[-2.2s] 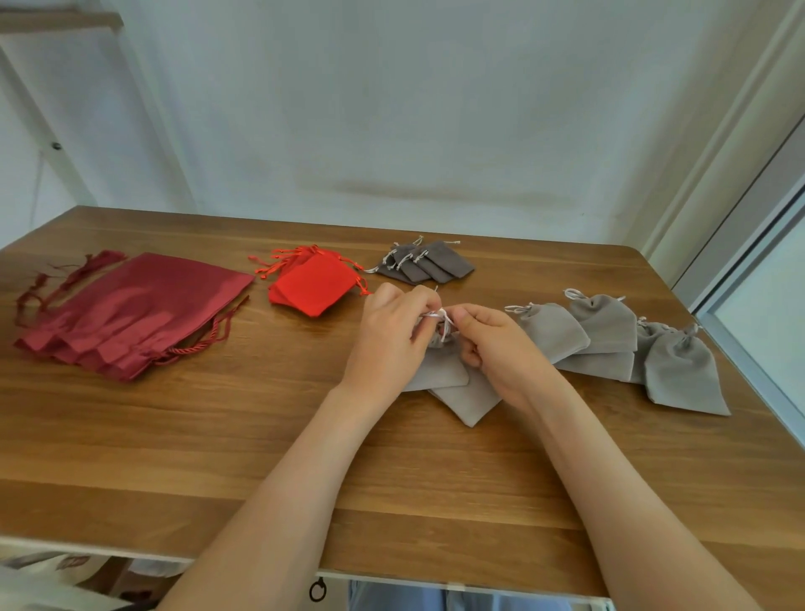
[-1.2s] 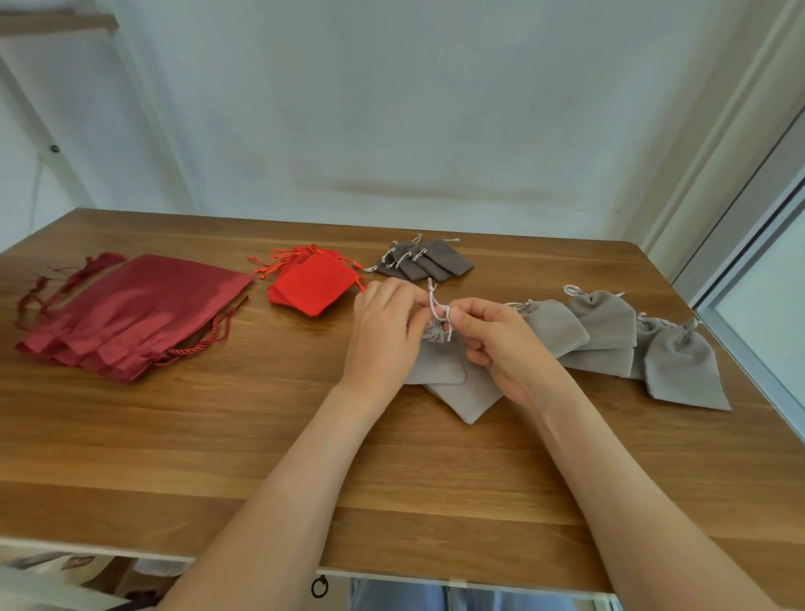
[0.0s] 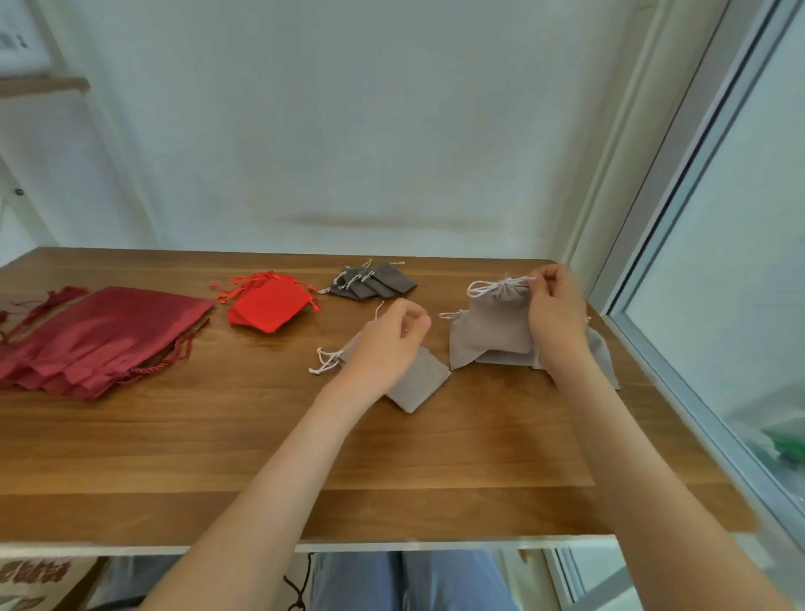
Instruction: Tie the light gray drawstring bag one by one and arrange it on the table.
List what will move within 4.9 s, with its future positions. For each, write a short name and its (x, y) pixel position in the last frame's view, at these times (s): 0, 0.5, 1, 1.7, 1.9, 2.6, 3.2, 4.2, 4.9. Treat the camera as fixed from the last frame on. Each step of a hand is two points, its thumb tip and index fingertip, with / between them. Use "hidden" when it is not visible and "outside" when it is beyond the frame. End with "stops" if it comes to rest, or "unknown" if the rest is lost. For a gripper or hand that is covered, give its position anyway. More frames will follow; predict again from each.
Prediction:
light gray drawstring bag: (501, 320) (541, 324) (550, 375) stops
light gray drawstring bag: (416, 379) (416, 379) (398, 376) (373, 365) (372, 356) (371, 361) (371, 355) (375, 352) (355, 345)
left hand: (428, 312)/(432, 312) (431, 347)/(437, 331) (364, 344)/(352, 339) (342, 342)/(348, 350) (328, 328)/(340, 330) (345, 326)/(349, 328) (321, 318)/(322, 328) (348, 314)/(357, 318) (332, 309)/(336, 298)
right hand: (541, 273)/(531, 275) (581, 291)/(562, 294) (446, 319)/(424, 292) (410, 346)/(391, 339) (403, 336)/(398, 320) (391, 317)/(375, 312) (408, 312)/(403, 320) (357, 323)/(346, 318) (358, 313)/(355, 316)

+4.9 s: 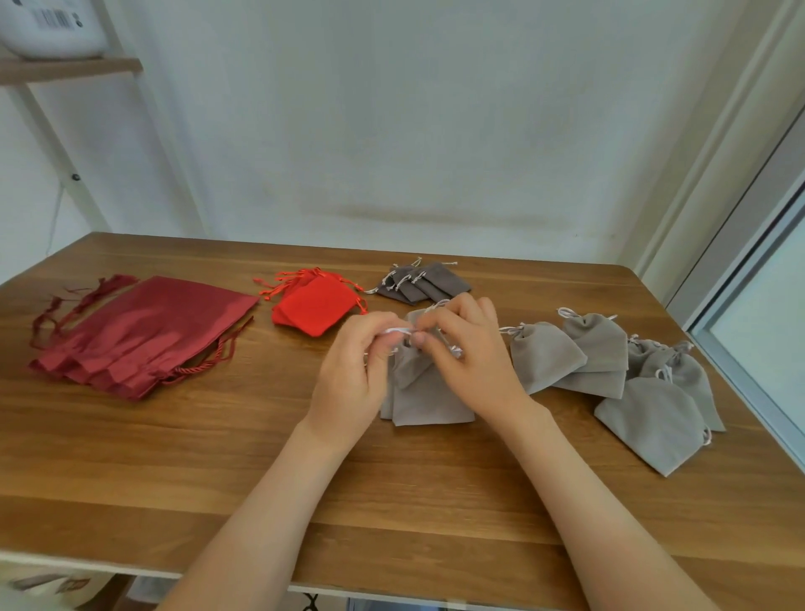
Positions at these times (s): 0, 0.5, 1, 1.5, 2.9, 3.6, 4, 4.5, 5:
light gray drawstring bag: (415, 365) (428, 389) (434, 379) (436, 384) (392, 375) (426, 362) (414, 378) (403, 400) (424, 383)
left hand: (391, 323)/(396, 310) (355, 311)/(364, 309) (416, 333)/(410, 342) (409, 334)/(413, 349) (383, 306)/(397, 319) (385, 310)/(387, 334) (394, 320)/(391, 350) (387, 312)/(387, 319) (407, 335)/(414, 335)
right hand: (417, 326)/(412, 328) (391, 359)/(383, 365) (420, 318)/(417, 333) (411, 327)/(412, 333) (436, 327)/(431, 339) (456, 302)/(444, 316) (425, 327)/(415, 334) (392, 362)/(383, 361) (422, 329)/(419, 333)

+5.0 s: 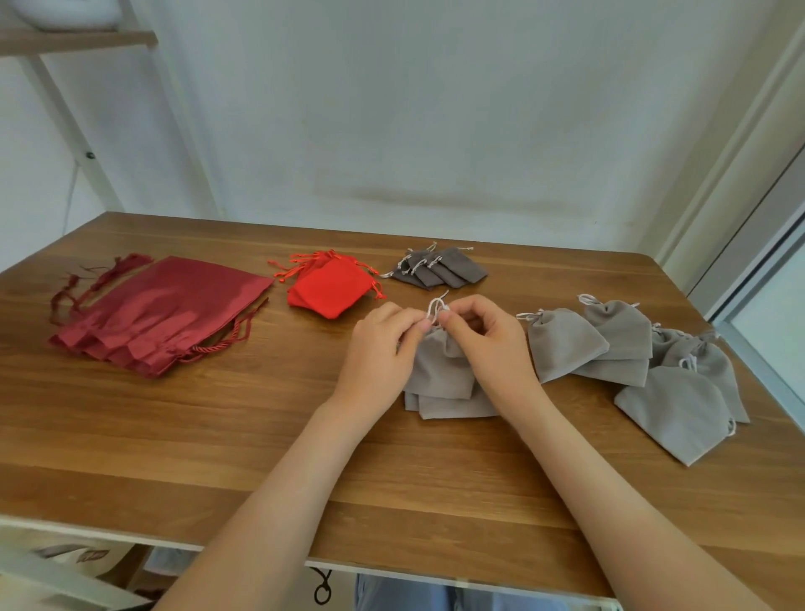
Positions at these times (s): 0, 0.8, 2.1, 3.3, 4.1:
light gray drawstring bag: (441, 367) (449, 384) (431, 359) (424, 387) (431, 380)
left hand: (425, 318)/(432, 319) (442, 329)/(428, 365) (413, 307)/(433, 312) (435, 331)/(440, 333) (433, 331)/(446, 324)
right hand: (441, 312)/(438, 317) (442, 317)/(437, 323) (464, 296)/(453, 307) (433, 331)/(444, 310) (439, 321)/(454, 305)

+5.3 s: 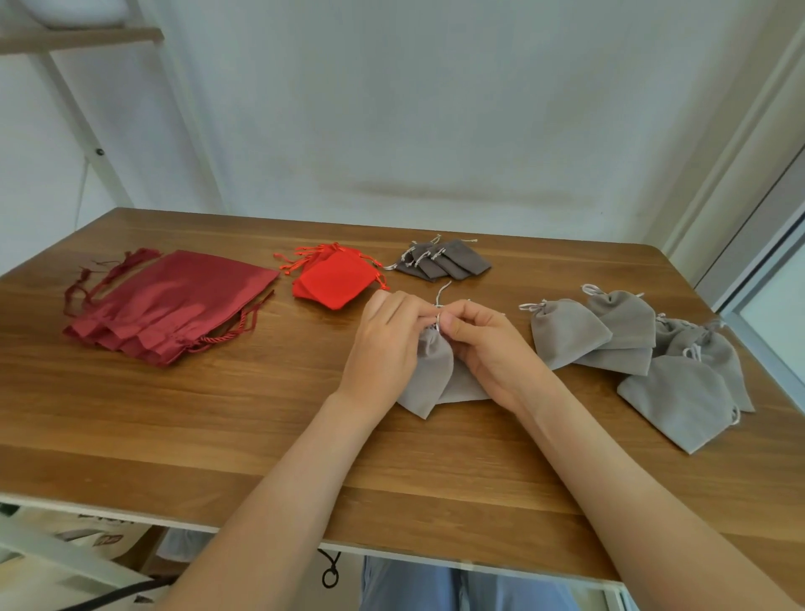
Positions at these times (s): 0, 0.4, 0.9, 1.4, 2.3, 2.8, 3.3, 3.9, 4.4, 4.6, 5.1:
light gray drawstring bag: (428, 374) (424, 373) (449, 349) (595, 381) stops
light gray drawstring bag: (463, 385) (463, 385) (463, 385) (463, 385) (475, 374) (448, 363) (430, 333) (438, 314) (444, 337) (440, 339) (444, 332)
left hand: (425, 308)/(431, 310) (423, 306)/(420, 306) (399, 312)/(407, 321) (464, 328)/(468, 343) (427, 342)/(430, 325) (419, 308)/(408, 316) (375, 273)/(382, 307) (378, 262)/(390, 292) (424, 286)/(429, 291) (404, 275)/(408, 280) (416, 284)/(421, 288)
right hand: (435, 319)/(434, 325) (434, 312)/(434, 317) (457, 301)/(453, 304) (529, 286)/(516, 291) (552, 331)/(499, 308) (467, 321)/(460, 311) (475, 293)/(467, 305) (502, 269)/(486, 267) (432, 299)/(421, 295) (428, 305)/(429, 312) (444, 282)/(432, 288)

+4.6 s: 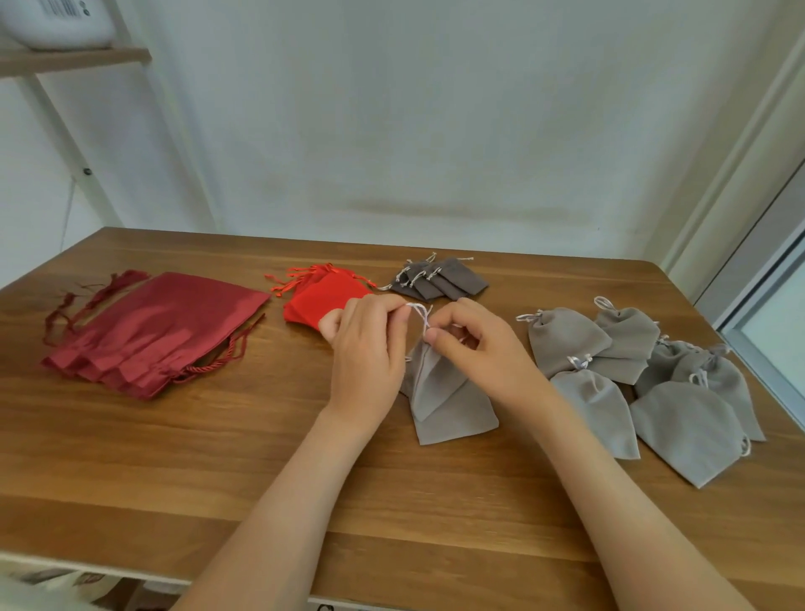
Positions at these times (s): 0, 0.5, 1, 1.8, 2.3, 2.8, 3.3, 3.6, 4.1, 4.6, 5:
light gray drawstring bag: (435, 377) (440, 369) (448, 376) (445, 381) (399, 347) (400, 371) (429, 389) (421, 391) (420, 389) (422, 381) (425, 384)
left hand: (397, 303)/(401, 307) (410, 310)/(415, 314) (440, 319)/(440, 336) (432, 328)/(447, 333) (393, 293)/(407, 295) (401, 296)/(415, 300) (416, 322)/(430, 332) (412, 323)/(428, 336) (414, 324)/(431, 329) (424, 317)/(431, 337) (423, 329)/(437, 325)
right hand: (423, 333)/(424, 340) (439, 309)/(427, 316) (441, 315)/(420, 307) (442, 325)/(420, 316) (445, 325)/(445, 338) (461, 315)/(457, 338) (432, 331)/(421, 333) (424, 335)/(409, 334) (428, 328)/(426, 307) (435, 326)/(419, 316) (434, 330)/(443, 304)

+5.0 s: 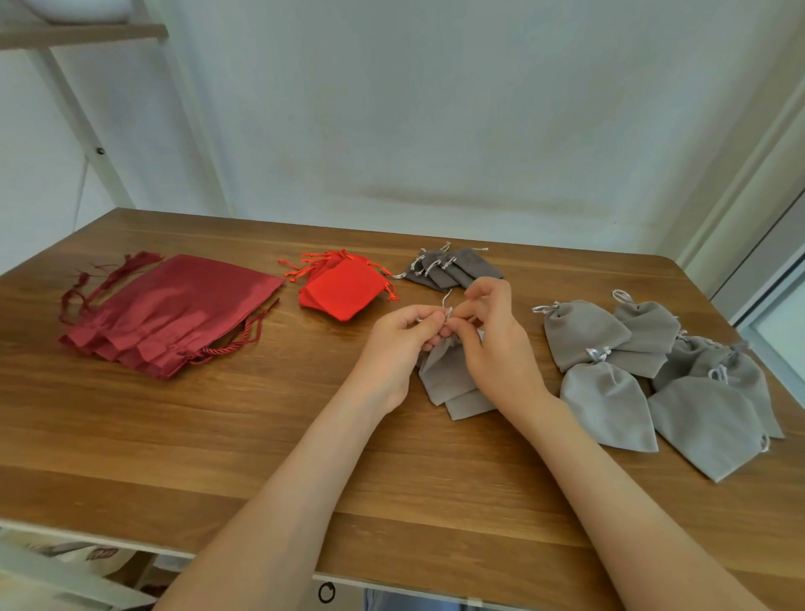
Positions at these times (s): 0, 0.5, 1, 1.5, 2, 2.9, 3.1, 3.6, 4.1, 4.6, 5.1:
light gray drawstring bag: (447, 370) (447, 370) (445, 375) (448, 375) (447, 374) (462, 372) (467, 370) (463, 386) (441, 377) stops
left hand: (441, 317)/(455, 314) (438, 307)/(449, 325) (440, 329)/(451, 326) (445, 311)/(449, 289) (442, 311)/(456, 309) (433, 308)/(451, 308) (445, 314)/(454, 312) (447, 331)/(445, 334) (424, 315)/(428, 316) (429, 317)/(439, 304) (432, 313)/(412, 325)
right hand: (452, 318)/(464, 292) (449, 321)/(477, 289) (457, 328)/(461, 307) (463, 317)/(469, 297) (460, 316)/(461, 293) (469, 310)/(446, 319) (466, 311)/(457, 302) (458, 325)/(455, 303) (453, 316)/(436, 295) (445, 319)/(439, 319) (451, 313)/(442, 316)

